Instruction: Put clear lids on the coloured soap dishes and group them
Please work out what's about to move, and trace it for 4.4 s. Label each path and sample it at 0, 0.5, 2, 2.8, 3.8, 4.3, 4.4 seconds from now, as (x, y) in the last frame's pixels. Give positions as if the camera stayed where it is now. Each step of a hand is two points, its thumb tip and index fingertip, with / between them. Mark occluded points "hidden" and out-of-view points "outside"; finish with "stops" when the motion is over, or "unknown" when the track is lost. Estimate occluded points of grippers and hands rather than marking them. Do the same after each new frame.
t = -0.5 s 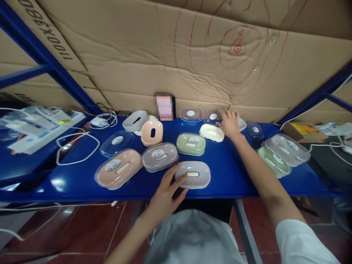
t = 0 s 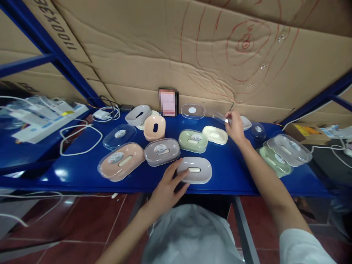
grey slotted soap dish tray: (195, 170) (192, 172) (192, 169) (194, 145) stops
clear lid with sticker: (221, 118) (192, 178) (193, 166) (194, 140) stops
cream soap dish base: (215, 135) (215, 135) (215, 135) (221, 157) (220, 185) hidden hidden
grey slotted soap dish tray: (245, 122) (245, 122) (245, 122) (245, 122) (220, 171) (201, 173) (201, 173)
left hand: (186, 182)/(191, 172) (187, 183)/(183, 161) (185, 180)/(183, 163) (202, 169)/(204, 154) (205, 179)/(211, 170) (194, 184)/(197, 177) (193, 183)/(197, 175)
right hand: (227, 120)/(224, 116) (199, 193)/(193, 174) (199, 181)/(192, 167) (228, 164)/(223, 159) (224, 189)/(223, 177) (221, 141)/(215, 130) (210, 123)/(208, 112)

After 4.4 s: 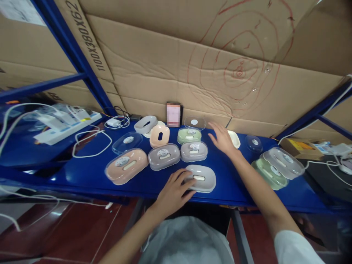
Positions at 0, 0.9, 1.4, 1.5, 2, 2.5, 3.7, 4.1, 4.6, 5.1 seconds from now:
grey slotted soap dish tray: (200, 178) (198, 179) (196, 179) (196, 179) (196, 179) (215, 173) (217, 139) stops
clear lid with sticker: (195, 123) (208, 171) (196, 176) (197, 176) (197, 176) (216, 171) (217, 137) stops
cream soap dish base: (234, 139) (234, 139) (234, 139) (234, 139) (234, 139) (234, 139) (235, 149) (224, 182) (203, 192) (207, 193)
peach slotted soap dish tray: (159, 136) (159, 136) (159, 136) (159, 136) (159, 136) (159, 136) (161, 136) (174, 148) (198, 178) (204, 180)
grey soap dish with clear lid: (164, 157) (164, 157) (164, 157) (164, 157) (164, 157) (164, 157) (197, 157) stops
left hand: (193, 191)/(196, 182) (191, 189)/(190, 166) (189, 187)/(188, 164) (189, 187)/(189, 165) (188, 186)/(189, 168) (172, 174)/(174, 161) (173, 149)/(172, 137) (174, 159)/(176, 154) (187, 191)/(198, 185) (197, 193)/(202, 187)
right hand: (210, 134)/(208, 124) (221, 182)/(214, 179) (208, 194)/(199, 188) (205, 195)/(197, 183) (201, 193)/(194, 178) (215, 184)/(214, 170) (228, 154)/(230, 152) (231, 200)/(225, 192) (215, 198)/(207, 190) (217, 195)/(214, 180)

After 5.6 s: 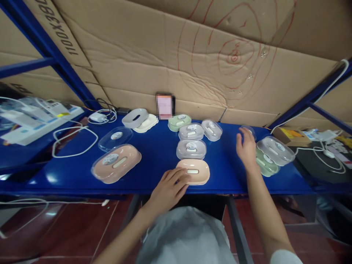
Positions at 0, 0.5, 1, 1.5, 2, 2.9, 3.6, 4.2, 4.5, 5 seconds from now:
peach slotted soap dish tray: (193, 172) (191, 174) (191, 177) (191, 178) (191, 178) (189, 176) (188, 175) (190, 175) (219, 158) (236, 135)
clear lid with sticker: (247, 133) (233, 139) (193, 176) (194, 176) (193, 175) (193, 174) (191, 174) (192, 173) (221, 156) (237, 132)
peach soap dish: (117, 164) (117, 164) (117, 164) (117, 164) (117, 164) (117, 164) (117, 164) (117, 164) (120, 161) (182, 156)
clear lid with sticker: (112, 160) (112, 160) (112, 160) (112, 160) (112, 160) (112, 160) (112, 160) (112, 160) (114, 159) (180, 153)
grey soap dish with clear lid: (191, 150) (191, 150) (191, 150) (191, 150) (191, 150) (191, 150) (191, 150) (191, 150) (191, 150) (208, 147)
left hand: (186, 184)/(191, 179) (184, 185)/(188, 179) (188, 190)/(183, 163) (188, 190)/(186, 166) (187, 190)/(184, 165) (186, 189)/(185, 164) (187, 189)/(187, 165) (183, 187)/(183, 165) (133, 169)/(125, 155) (181, 167)/(187, 159)
right hand: (238, 136)/(238, 130) (228, 141)/(234, 136) (195, 190)/(186, 180) (197, 191)/(187, 182) (195, 189)/(184, 181) (195, 189)/(181, 182) (194, 188)/(185, 179) (194, 189)/(189, 176) (223, 166)/(219, 157) (205, 170)/(200, 160)

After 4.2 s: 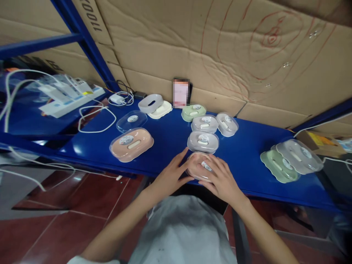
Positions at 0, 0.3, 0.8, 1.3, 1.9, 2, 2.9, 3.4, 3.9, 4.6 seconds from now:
peach slotted soap dish tray: (202, 167) (232, 155) (255, 132) stops
clear lid with sticker: (203, 166) (234, 153) (257, 130) stops
cream soap dish base: (161, 111) (161, 111) (161, 111) (161, 111) (162, 115) (165, 121) (159, 144) (158, 145) (172, 140) (160, 160)
grey slotted soap dish tray: (151, 103) (151, 103) (151, 103) (151, 103) (151, 103) (151, 103) (151, 103) (139, 123) (137, 148) (154, 150)
clear lid with sticker: (132, 121) (132, 121) (132, 121) (132, 121) (165, 130) (165, 139) (187, 152) (192, 159) stops
peach soap dish: (132, 145) (134, 143) (194, 147) (212, 140) stops
clear lid with sticker: (128, 141) (130, 140) (193, 143) (212, 135) stops
grey soap dish with clear lid: (203, 142) (203, 142) (222, 141) (237, 138) stops
left hand: (191, 177)/(194, 156) (145, 152)/(139, 138) (191, 158)/(197, 151) (148, 130)/(139, 117) (174, 133)/(168, 120) (174, 143)/(170, 128) (154, 149)/(157, 144) (141, 124)/(134, 126) (135, 160)/(132, 155) (152, 162)/(153, 156)
right hand: (202, 182)/(198, 168) (234, 164)/(232, 153) (215, 164)/(211, 153) (208, 170)/(200, 158) (199, 173)/(194, 162) (198, 174)/(192, 161) (195, 163)/(194, 150) (166, 160)/(161, 153) (177, 152)/(173, 148) (197, 166)/(197, 153)

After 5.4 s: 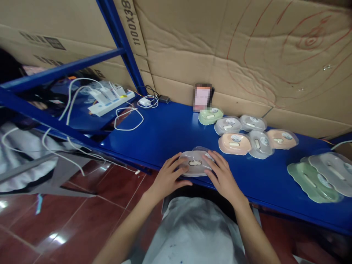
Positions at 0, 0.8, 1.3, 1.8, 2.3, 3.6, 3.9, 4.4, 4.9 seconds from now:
grey slotted soap dish tray: (194, 164) (193, 165) (195, 167) (196, 168) (195, 168) (203, 156) stops
clear lid with sticker: (203, 158) (197, 161) (201, 166) (199, 166) (197, 165) (209, 153) stops
left hand: (190, 179)/(189, 170) (187, 177)/(183, 152) (187, 180)/(184, 154) (188, 182)/(185, 155) (189, 183)/(186, 156) (212, 100)/(193, 79) (209, 99)/(194, 77) (209, 100)/(196, 77) (212, 99)/(195, 79)
right hand: (207, 170)/(202, 155) (196, 176)/(187, 165) (197, 180)/(187, 169) (201, 181)/(190, 176) (200, 182)/(195, 166) (204, 169)/(203, 155) (205, 169)/(203, 155) stops

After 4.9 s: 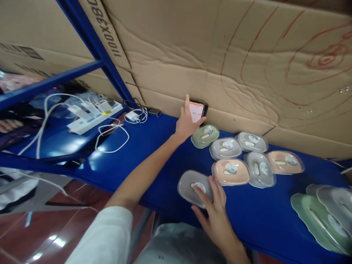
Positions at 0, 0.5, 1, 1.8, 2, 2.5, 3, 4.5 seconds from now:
clear lid with sticker: (226, 147) (226, 147) (226, 147) (226, 147) (226, 147) (226, 147) (225, 147) (239, 137)
grey slotted soap dish tray: (195, 188) (187, 168) (193, 157) (192, 172) (191, 170) (192, 162) (199, 165) (199, 165)
clear lid with sticker: (197, 188) (192, 173) (194, 161) (173, 148) stops
peach soap dish: (230, 172) (230, 172) (229, 169) (228, 182) (226, 178) (226, 173) (236, 170) (236, 170)
clear lid with sticker: (232, 169) (232, 169) (233, 165) (239, 170) (239, 170) (255, 191) stops
left hand: (206, 117)/(186, 95) (188, 171)/(198, 151) (189, 175)/(198, 157) (183, 168)/(187, 161) (194, 184)/(197, 176) (190, 175)/(195, 170) (207, 142)/(211, 131) (208, 150)/(208, 149)
right hand: (197, 204)/(195, 187) (195, 192)/(191, 173) (229, 188)/(228, 167) (228, 194)/(222, 183) (220, 193)/(220, 179) (224, 191)/(220, 179) (234, 156)/(223, 139) (234, 161)/(225, 157)

